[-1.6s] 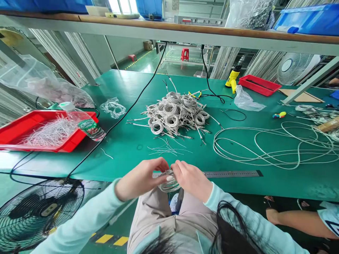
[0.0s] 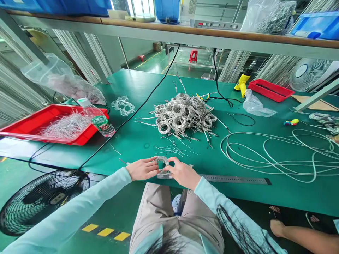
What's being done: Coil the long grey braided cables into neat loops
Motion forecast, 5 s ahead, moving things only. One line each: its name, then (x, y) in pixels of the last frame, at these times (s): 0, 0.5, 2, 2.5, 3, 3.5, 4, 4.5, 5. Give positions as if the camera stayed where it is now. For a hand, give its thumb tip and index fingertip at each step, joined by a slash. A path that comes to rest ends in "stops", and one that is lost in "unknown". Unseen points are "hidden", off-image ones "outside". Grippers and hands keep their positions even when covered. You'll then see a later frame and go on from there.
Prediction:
coiled grey braided cable: (161, 165) (162, 167) (163, 166) (162, 165) (162, 177) (164, 176) (172, 192) (157, 145) (157, 165)
left hand: (157, 170)/(158, 174) (153, 174)/(161, 176) (157, 175)/(161, 174) (157, 172)/(160, 173) (166, 172)/(164, 169) (164, 175)/(164, 167) (161, 180)/(173, 182) (152, 152)/(156, 149) (155, 171)/(161, 169)
right hand: (173, 173)/(165, 168) (172, 172)/(164, 169) (176, 177)/(172, 172) (172, 180)/(167, 170) (170, 171)/(167, 168) (173, 170)/(168, 166) (170, 180)/(166, 183) (177, 143)/(169, 145) (175, 170)/(170, 172)

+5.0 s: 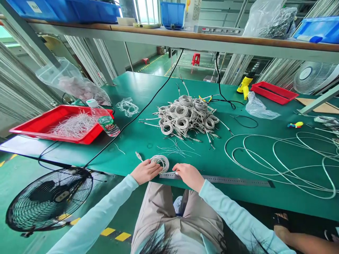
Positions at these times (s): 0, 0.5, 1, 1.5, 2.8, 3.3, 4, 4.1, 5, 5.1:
right hand: (177, 170)/(173, 171) (180, 173)/(174, 174) (179, 175)/(174, 176) (168, 175)/(165, 162) (155, 159)/(153, 161) (178, 181)/(172, 177) (179, 177)/(172, 174) (179, 177)/(173, 175) (166, 177)/(164, 166) (166, 170)/(163, 163)

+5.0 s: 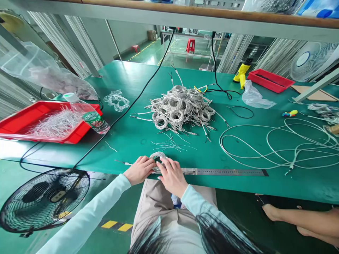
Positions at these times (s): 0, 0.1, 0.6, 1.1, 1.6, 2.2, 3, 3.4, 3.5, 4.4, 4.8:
coiled grey braided cable: (158, 161) (156, 159) (164, 166) (166, 168) (164, 175) (165, 174) (165, 153) (163, 161) (163, 162) (154, 162) (155, 162)
left hand: (154, 169)/(157, 166) (155, 166)/(156, 165) (161, 168)/(162, 153) (149, 163)/(154, 163) (152, 167)/(158, 168) (162, 168)/(164, 162) (159, 155)/(158, 151) (156, 159)/(170, 164) (155, 158)/(169, 165) (152, 168)/(159, 167) (150, 168)/(160, 166)
right hand: (161, 174)/(158, 163) (160, 167)/(157, 160) (171, 161)/(168, 159) (175, 164)/(172, 163) (174, 170)/(167, 165) (169, 168)/(166, 164) (164, 149)/(165, 151) (162, 155)/(167, 157) (161, 156)/(166, 158) (170, 170)/(167, 169) (170, 171)/(168, 172)

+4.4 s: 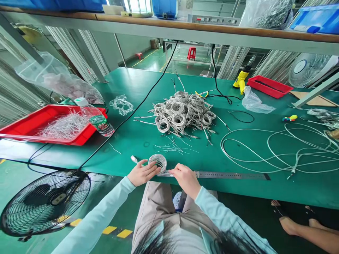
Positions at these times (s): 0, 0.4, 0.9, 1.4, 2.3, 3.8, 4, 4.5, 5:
coiled grey braided cable: (157, 164) (159, 164) (158, 164) (158, 164) (158, 164) (171, 156) (169, 154) (162, 162) (150, 168)
left hand: (155, 170)/(162, 168) (153, 170)/(164, 168) (157, 172)/(164, 167) (158, 171)/(164, 167) (159, 172)/(163, 167) (169, 154)/(168, 144) (167, 166)/(175, 158) (160, 170)/(167, 167) unknown
right hand: (173, 172)/(170, 171) (173, 173)/(171, 174) (174, 174)/(170, 173) (171, 173)/(169, 174) (167, 175)/(165, 166) (174, 155)/(174, 161) (172, 153)/(173, 161) (165, 157)/(164, 171) (183, 148)/(181, 148)

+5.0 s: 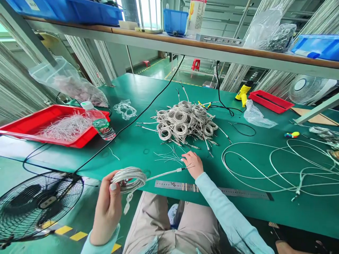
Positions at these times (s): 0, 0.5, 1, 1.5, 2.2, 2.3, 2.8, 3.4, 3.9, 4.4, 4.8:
coiled grey braided cable: (150, 179) (137, 184) (153, 174) (164, 177) (168, 185) (169, 185) (171, 184) (170, 184) (168, 186) stops
white twist tie: hidden (187, 152) (174, 178) (161, 180) (169, 171) (170, 171) (171, 173) (173, 176) stops
right hand: (184, 158)/(182, 158) (190, 154)/(190, 152) (185, 193)/(180, 190) (163, 185)/(156, 186) (167, 165)/(166, 166) (167, 165)/(167, 166) (170, 167)/(167, 167) (173, 168)/(168, 167) (177, 176)/(173, 161) (174, 169)/(173, 171) (175, 169)/(174, 171)

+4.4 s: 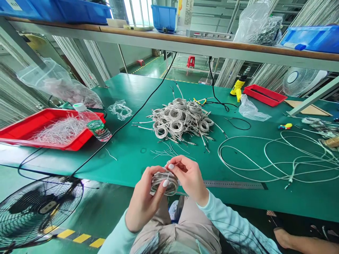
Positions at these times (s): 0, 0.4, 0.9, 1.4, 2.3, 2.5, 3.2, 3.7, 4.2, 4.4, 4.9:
coiled grey braided cable: (164, 183) (163, 183) (163, 185) (162, 185) (165, 188) (165, 189) (167, 185) (168, 186) (164, 192) (165, 192) (168, 196)
white twist tie: (168, 174) (168, 174) (172, 179) (170, 179) (173, 179) (172, 180) (173, 175) (175, 176) (175, 179) stops
left hand: (164, 179)/(164, 172) (163, 177)/(162, 172) (165, 181)/(164, 176) (166, 183)/(166, 177) (168, 184)/(169, 177) (168, 185)/(170, 177) (169, 183)/(171, 173) (172, 183)/(174, 176) (168, 182)/(170, 180) (171, 181)/(172, 179) (174, 179)/(175, 182)
right hand: (168, 165)/(167, 167) (169, 165)/(168, 166) (167, 184)/(166, 171) (168, 181)/(168, 174) (174, 180)/(170, 176) (172, 177)/(171, 178) (179, 171)/(176, 175) (181, 174)/(177, 178) (186, 172)/(179, 165) (187, 178)/(179, 180) (181, 181)/(183, 179)

